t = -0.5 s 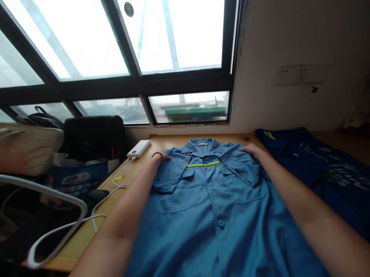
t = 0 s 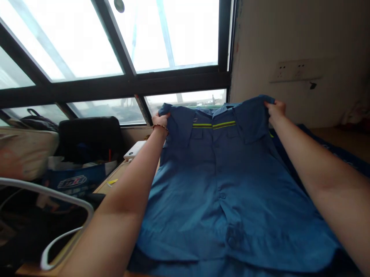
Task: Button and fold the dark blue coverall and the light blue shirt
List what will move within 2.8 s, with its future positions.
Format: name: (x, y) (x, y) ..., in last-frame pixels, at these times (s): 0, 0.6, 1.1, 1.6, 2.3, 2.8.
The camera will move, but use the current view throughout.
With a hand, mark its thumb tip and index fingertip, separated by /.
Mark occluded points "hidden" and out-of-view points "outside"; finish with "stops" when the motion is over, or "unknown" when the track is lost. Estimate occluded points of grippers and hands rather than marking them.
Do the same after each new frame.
light blue shirt: (220, 181) (222, 214) (224, 222) (223, 223) (240, 231) (240, 248)
left hand: (171, 114)/(167, 112) (151, 226)/(157, 202) (131, 244)/(140, 237) (118, 266)/(134, 249) (147, 214)/(156, 209) outside
right hand: (265, 101)/(265, 101) (323, 253)/(297, 214) (357, 272)/(353, 272) outside outside outside/(286, 270)

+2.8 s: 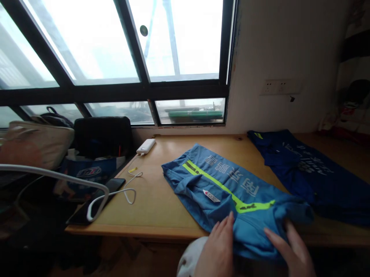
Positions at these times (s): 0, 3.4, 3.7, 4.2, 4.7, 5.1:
light blue shirt: (231, 192) (295, 157) (296, 156) (327, 176) (311, 173) (311, 173)
left hand: (243, 267)/(230, 213) (287, 182)/(287, 168) (278, 180)/(280, 167) (240, 191)/(247, 179) (217, 162)/(217, 157) (217, 163)/(220, 161)
right hand: (256, 226)/(256, 200) (288, 149)/(277, 145) (322, 157)/(311, 154) outside (216, 164)/(214, 155) (213, 165)/(209, 158)

